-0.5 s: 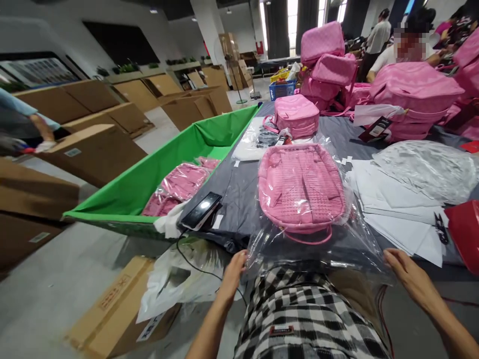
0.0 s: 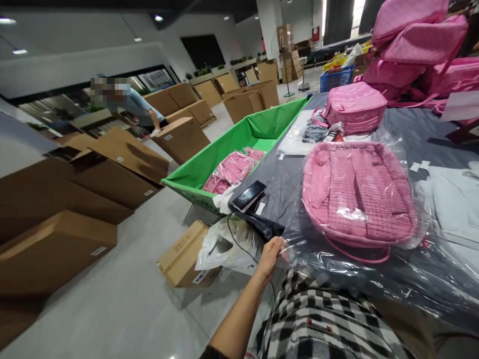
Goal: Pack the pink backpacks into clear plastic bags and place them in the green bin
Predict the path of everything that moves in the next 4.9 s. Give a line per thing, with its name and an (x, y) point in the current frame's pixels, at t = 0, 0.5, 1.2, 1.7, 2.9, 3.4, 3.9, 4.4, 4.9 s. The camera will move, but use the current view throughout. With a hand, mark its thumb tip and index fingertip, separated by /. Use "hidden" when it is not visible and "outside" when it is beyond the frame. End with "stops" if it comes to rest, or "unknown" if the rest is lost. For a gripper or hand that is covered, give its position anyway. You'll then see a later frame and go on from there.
pink backpack in a clear plastic bag: (358, 199) (357, 200) (356, 199) (357, 197) (350, 194) (353, 192) (353, 194) (350, 192) (353, 191)
left hand: (284, 237)/(284, 246) (283, 251)/(287, 247) (295, 218)/(293, 214) (345, 244)/(338, 240) (350, 228)/(333, 233) (349, 223)/(336, 227) (345, 220)/(335, 222) (341, 219)/(335, 223) (320, 217)/(318, 218)

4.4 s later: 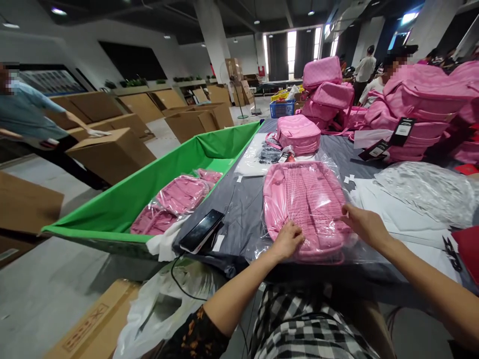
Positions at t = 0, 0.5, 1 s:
left hand: (303, 235)/(298, 241) (284, 239)/(282, 240) (282, 235)/(282, 240)
right hand: (336, 220)/(340, 221) (324, 239)/(329, 232) unknown

